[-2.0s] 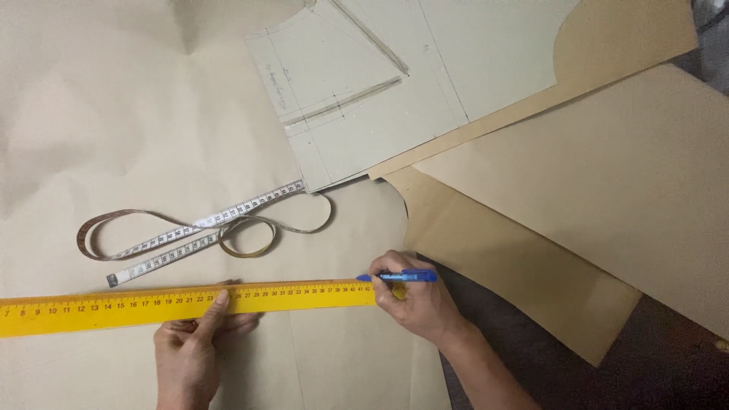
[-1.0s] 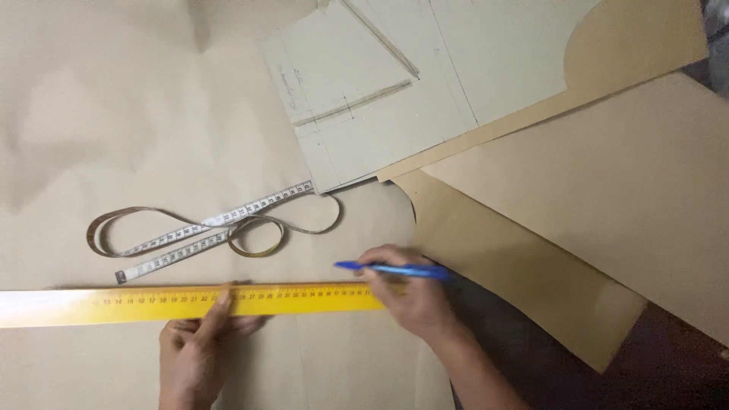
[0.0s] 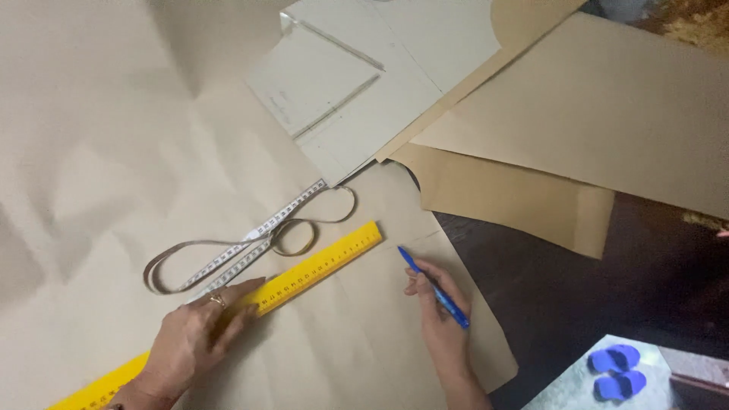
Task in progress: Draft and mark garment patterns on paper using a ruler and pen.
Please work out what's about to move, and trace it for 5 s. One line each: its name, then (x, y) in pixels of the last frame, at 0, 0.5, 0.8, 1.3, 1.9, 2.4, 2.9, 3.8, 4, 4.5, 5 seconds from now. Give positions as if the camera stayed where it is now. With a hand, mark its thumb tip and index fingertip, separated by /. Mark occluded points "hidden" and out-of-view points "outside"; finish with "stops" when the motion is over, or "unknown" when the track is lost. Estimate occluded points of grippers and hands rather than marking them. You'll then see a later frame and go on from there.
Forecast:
yellow ruler: (216, 320) (224, 292) (224, 294) (223, 295) (225, 291) (225, 290) (227, 290) (227, 293) (227, 293) (226, 296) (226, 300)
blue pen: (434, 287) (425, 292) (442, 287) (410, 293) (413, 290) (411, 290) (408, 289) (406, 289) (405, 289) (391, 293) (375, 299)
left hand: (245, 313)/(258, 281) (254, 292)/(268, 261) (256, 293)/(269, 263) (255, 293)/(271, 264) (259, 287)/(273, 261) (259, 286)/(274, 260) (262, 285)/(276, 260) (261, 288)/(275, 262) stops
right hand: (421, 274)/(415, 262) (413, 281)/(409, 265) (426, 273)/(422, 259) (397, 283)/(395, 267) (399, 280)/(398, 265) (396, 281)/(397, 264) (394, 282)/(393, 264) (391, 282)/(391, 262) (387, 282)/(390, 263) (377, 286)/(376, 267) (361, 293)/(359, 276)

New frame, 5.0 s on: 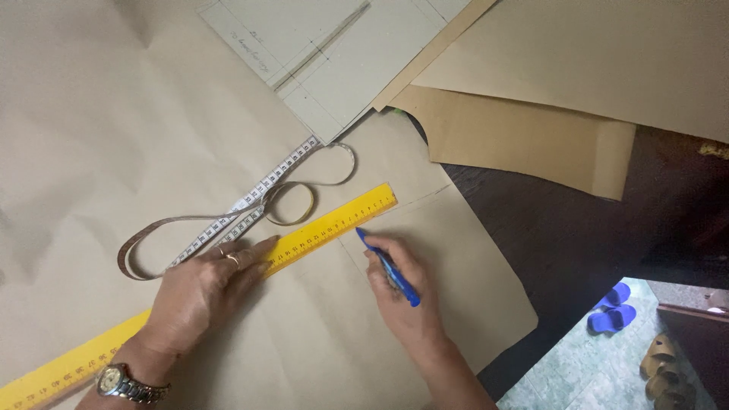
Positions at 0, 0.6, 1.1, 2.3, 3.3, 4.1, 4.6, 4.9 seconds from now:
yellow ruler: (221, 282) (222, 288) (193, 341) outside (241, 383) (249, 364) (310, 347) (333, 340)
blue pen: (387, 266) (372, 276) (427, 265) (345, 388) (426, 264) (450, 271) (500, 262) (503, 259)
left hand: (260, 271)/(272, 240) (262, 272)/(274, 242) (229, 315)/(238, 279) outside outside outside outside outside
right hand: (371, 262)/(368, 243) (353, 272)/(349, 253) (414, 251)/(401, 240) outside/(314, 409) (410, 279)/(398, 258) (435, 276)/(425, 253) (485, 265)/(480, 239) (488, 261)/(487, 237)

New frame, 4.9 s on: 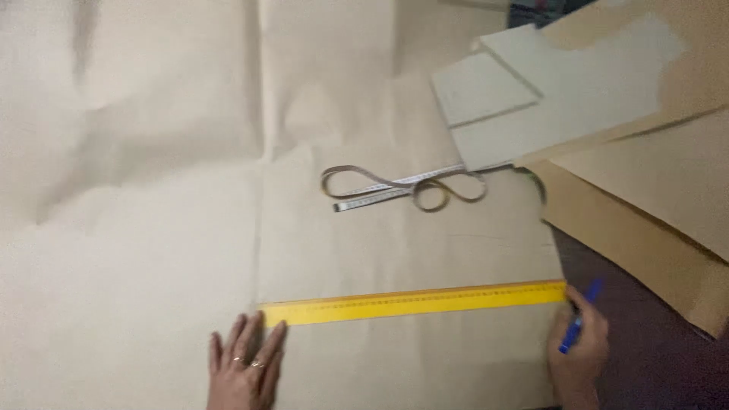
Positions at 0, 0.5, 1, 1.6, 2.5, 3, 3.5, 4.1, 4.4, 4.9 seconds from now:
yellow ruler: (416, 303) (418, 305) (421, 304) (386, 307) (46, 353) (163, 405) (179, 409) outside (179, 409) outside
blue pen: (580, 317) (582, 315) (579, 315) (506, 290) (245, 334) (265, 221) (206, 217) (207, 222) (201, 224) (234, 282)
left hand: (280, 356)/(281, 325) (274, 363)/(277, 335) (294, 329)/(285, 307) (264, 328)/(259, 335) (44, 350)/(67, 345) (164, 409)/(153, 380) outside/(165, 385) outside/(162, 387) outside/(164, 385) outside
right hand: (565, 313)/(571, 293) (566, 308)/(571, 292) (561, 309)/(568, 290) (477, 306)/(486, 273) (230, 343)/(220, 336) (244, 223)/(241, 218) (186, 221)/(187, 229) (193, 232)/(190, 239) (188, 234)/(187, 241) (214, 288)/(204, 283)

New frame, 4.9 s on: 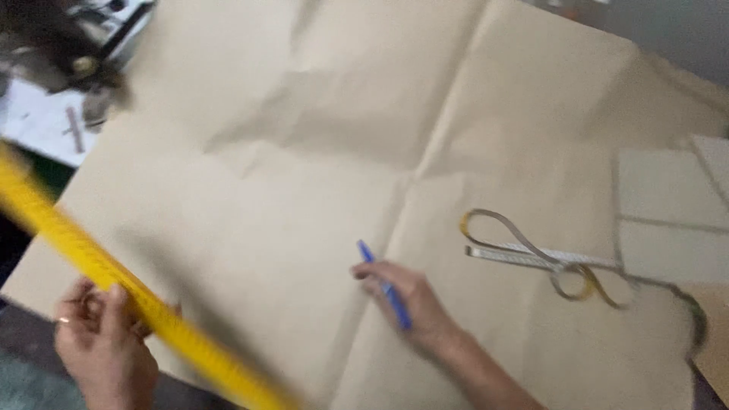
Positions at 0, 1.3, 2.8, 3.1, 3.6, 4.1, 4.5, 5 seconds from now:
yellow ruler: (137, 298) (434, 282) (436, 279) (427, 278) stops
blue pen: (385, 285) (609, 383) (604, 376) (605, 381) stops
left hand: (125, 289)/(107, 285) (315, 252)/(316, 226) (313, 249)/(304, 222) (308, 247)/(297, 218) (304, 242)/(297, 220) stops
right hand: (367, 282)/(356, 272) (576, 371)/(600, 352) (580, 370)/(593, 347) (580, 368)/(592, 351) (563, 370)/(581, 351) (580, 368)/(591, 350) (575, 369)/(588, 351) (574, 367)/(586, 351)

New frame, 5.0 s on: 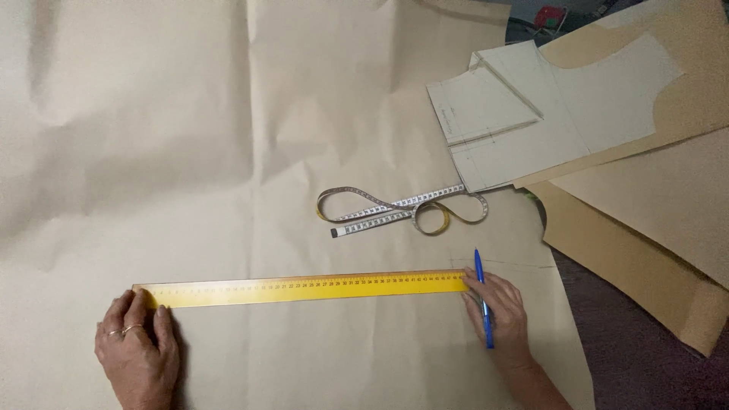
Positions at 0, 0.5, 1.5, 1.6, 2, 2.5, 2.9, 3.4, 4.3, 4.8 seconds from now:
yellow ruler: (303, 288) (297, 293) outside outside outside outside outside outside (285, 284) (309, 283)
blue pen: (484, 298) (438, 293) (288, 271) (283, 249) (211, 240) (197, 244) (193, 255) (254, 278) (455, 309) (476, 310)
left hand: (159, 312)/(140, 289) (156, 311)/(138, 289) outside outside outside/(138, 409) outside/(145, 404) outside/(145, 407) outside (176, 323)/(160, 293) (185, 320)/(178, 289)
right hand: (465, 297)/(465, 279) (433, 301)/(412, 281) (263, 279)/(254, 260) (260, 253)/(250, 245) (193, 249)/(188, 248) (181, 254)/(178, 255) (179, 266)/(174, 269) (232, 288)/(225, 289) (442, 315)/(434, 292) (461, 311)/(458, 289)

